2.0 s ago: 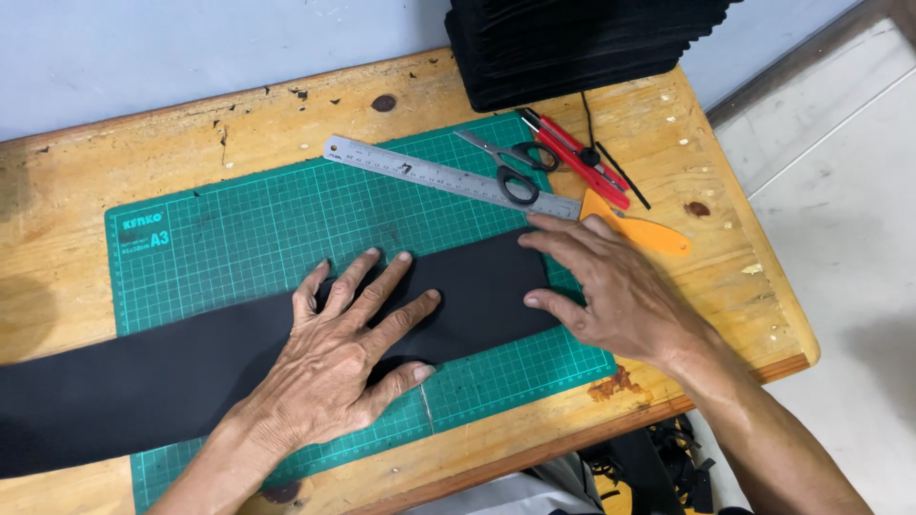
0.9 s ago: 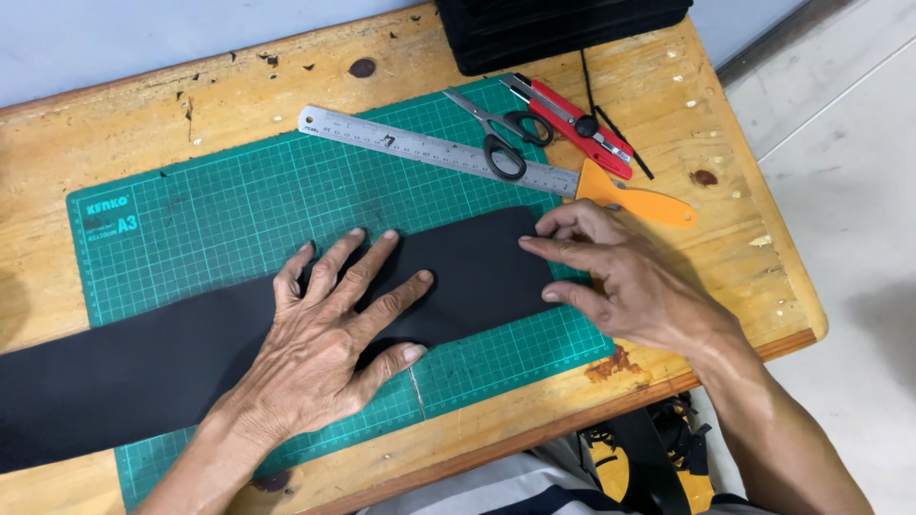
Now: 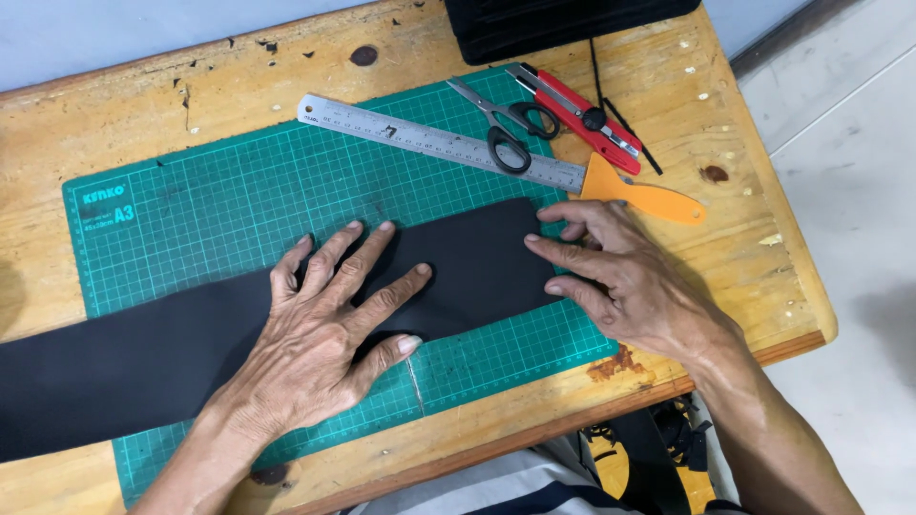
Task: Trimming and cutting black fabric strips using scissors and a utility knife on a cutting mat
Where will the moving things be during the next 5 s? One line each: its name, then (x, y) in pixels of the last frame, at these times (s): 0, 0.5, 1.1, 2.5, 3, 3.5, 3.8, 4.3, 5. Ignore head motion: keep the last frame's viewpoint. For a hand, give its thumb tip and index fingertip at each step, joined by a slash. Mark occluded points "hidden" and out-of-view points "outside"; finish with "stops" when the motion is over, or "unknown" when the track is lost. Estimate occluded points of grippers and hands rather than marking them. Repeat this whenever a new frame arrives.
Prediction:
black fabric strip: (243, 336) (223, 335) (189, 348) (175, 352) (246, 333) (264, 332) (280, 320) (258, 321) (268, 319)
left hand: (412, 341)/(425, 272) (402, 343)/(422, 272) (373, 338)/(398, 274) (260, 368)/(271, 302) (274, 366)/(282, 298) (276, 369)/(290, 298) (335, 332)/(314, 285) (508, 313)/(522, 227) (507, 313)/(523, 230)

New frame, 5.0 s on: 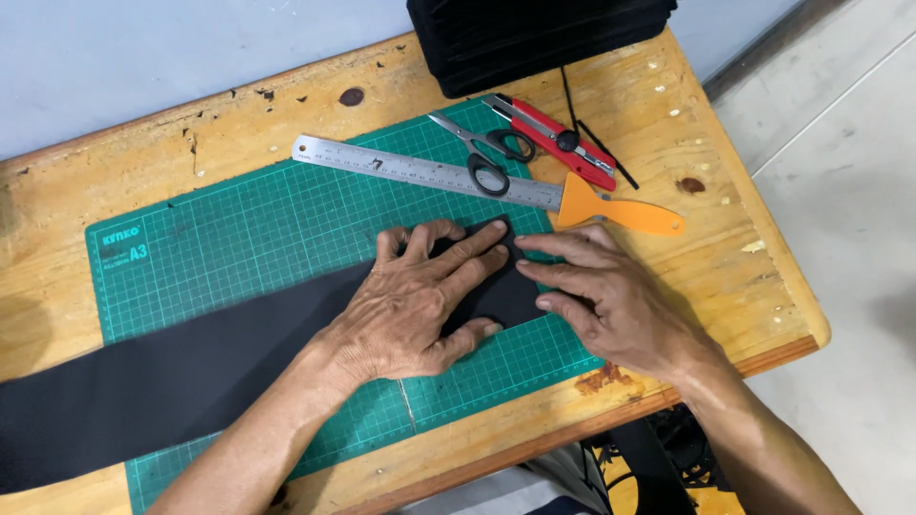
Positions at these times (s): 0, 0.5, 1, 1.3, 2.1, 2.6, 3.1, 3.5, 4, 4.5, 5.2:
black fabric strip: (265, 343) (267, 344) (263, 343) (259, 344) (230, 363) (196, 373) (224, 366) (217, 365) (244, 356) (249, 354) (226, 365)
left hand: (492, 330)/(504, 249) (494, 329)/(505, 250) (494, 331)/(504, 252) (494, 331)/(503, 252) (471, 335)/(488, 259) (336, 370)/(350, 298) (281, 388)/(287, 320) (271, 394)/(283, 326) (271, 401)/(273, 336) (274, 403)/(270, 350) (266, 409)/(262, 351)
right hand: (538, 300)/(516, 269) (539, 299)/(515, 269) (538, 299)/(514, 269) (535, 304)/(515, 268) (519, 310)/(516, 267) stops

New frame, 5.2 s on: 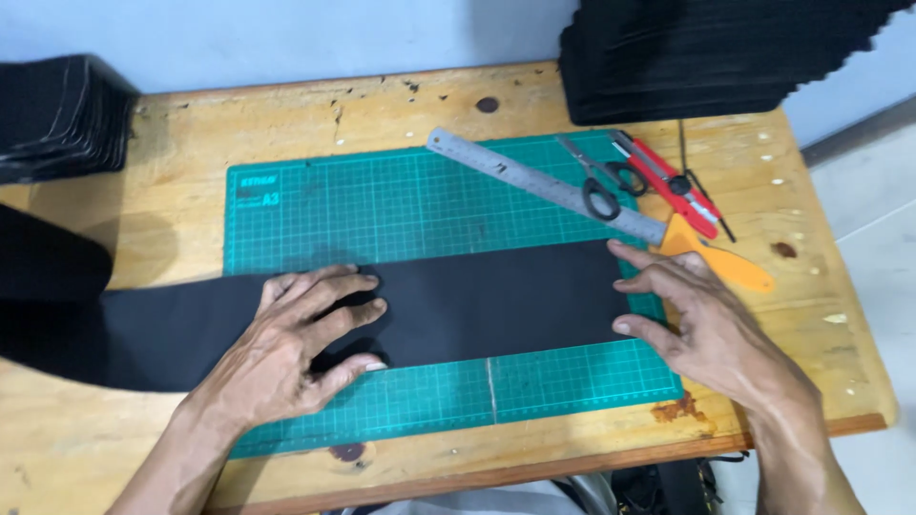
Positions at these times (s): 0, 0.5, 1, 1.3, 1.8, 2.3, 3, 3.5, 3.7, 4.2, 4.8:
steel ruler: (542, 185) (542, 185) (537, 182) (540, 178) (524, 192) (394, 275) (388, 281) (365, 282) (364, 281) (358, 288) (349, 293)
black fabric strip: (343, 318) (343, 319) (340, 317) (337, 319) (329, 321) (322, 326) (333, 321) (334, 322) (330, 325) (324, 327) (320, 327)
left hand: (377, 366)/(382, 312) (377, 365)/(385, 309) (374, 366)/(383, 310) (373, 364)/(382, 310) (372, 365)/(377, 310) (370, 365)/(374, 314) (368, 357)/(389, 302) (372, 353)/(356, 296) (359, 349)/(362, 282) (357, 360)/(364, 280) (347, 369)/(345, 283)
right hand: (617, 326)/(610, 285) (632, 285)/(628, 270) (643, 231)/(641, 211) (638, 227)/(642, 204) (632, 227)/(617, 210) (424, 343)/(432, 323) (523, 321)/(534, 269) (559, 320)/(570, 268) stops

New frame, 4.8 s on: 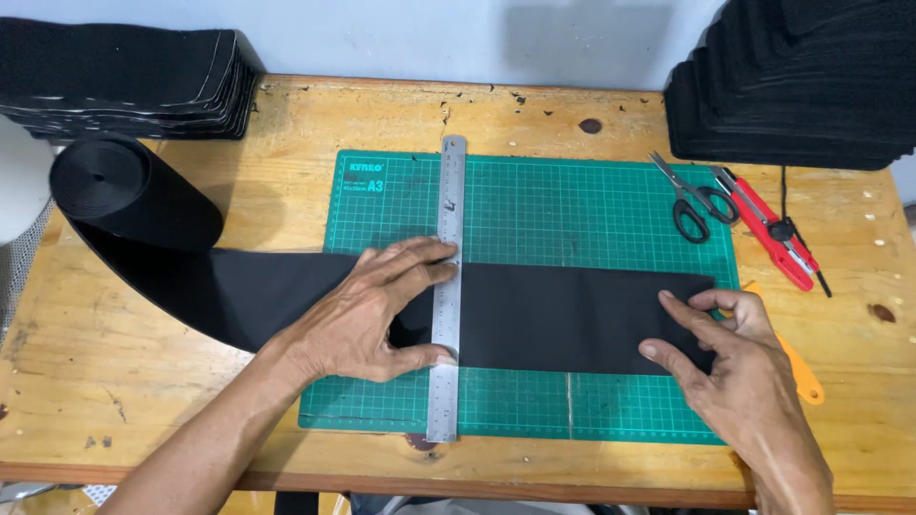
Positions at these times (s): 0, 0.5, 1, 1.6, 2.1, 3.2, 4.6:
left hand: (448, 359)/(454, 275) (453, 360)/(458, 269) (453, 359)/(460, 270) (453, 360)/(460, 269) (454, 360)/(460, 269) (451, 378)/(454, 277) (451, 375)/(458, 272)

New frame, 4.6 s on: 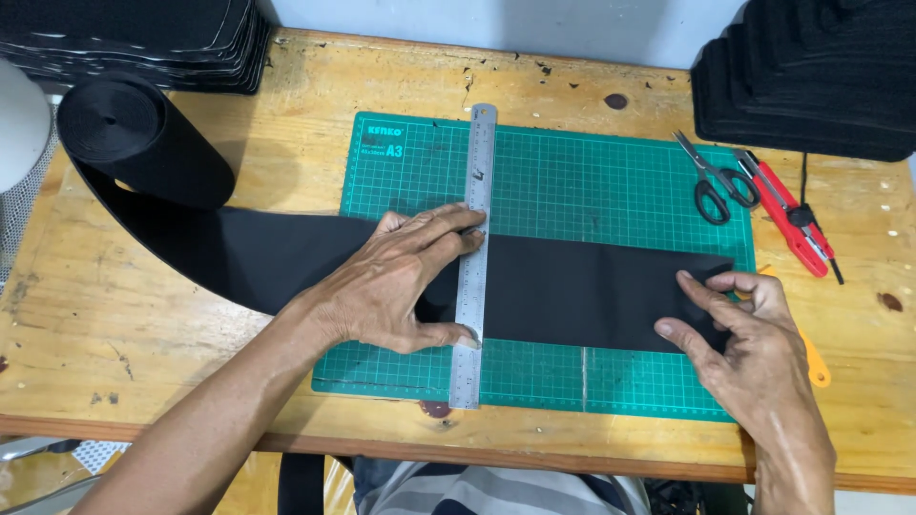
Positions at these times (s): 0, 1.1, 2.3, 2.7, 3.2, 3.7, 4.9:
left hand: (471, 344)/(482, 241) (469, 347)/(480, 244) (472, 354)/(482, 243) (473, 354)/(481, 244) (473, 355)/(481, 245) (472, 356)/(481, 246) (474, 320)/(483, 273)
right hand: (666, 326)/(684, 276) (666, 328)/(687, 279) (666, 328)/(684, 278) (666, 328)/(685, 278) (666, 329)/(686, 278) (669, 330)/(688, 279) (829, 223)/(841, 209)

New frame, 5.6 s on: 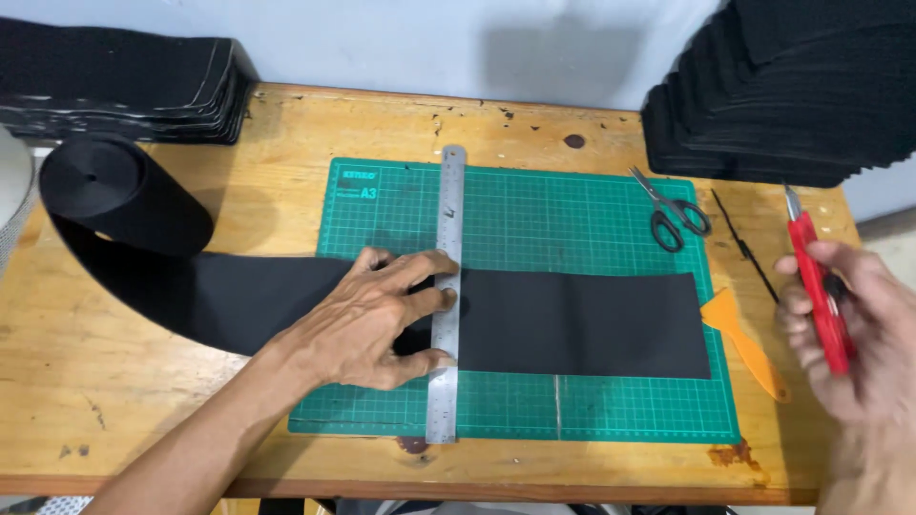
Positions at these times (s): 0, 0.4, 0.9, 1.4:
red utility knife: (817, 282) (790, 310) (657, 333) (590, 327)
right hand: (849, 265)/(813, 250) (785, 354)/(759, 300) (658, 310)/(636, 304) (532, 324)/(552, 303)

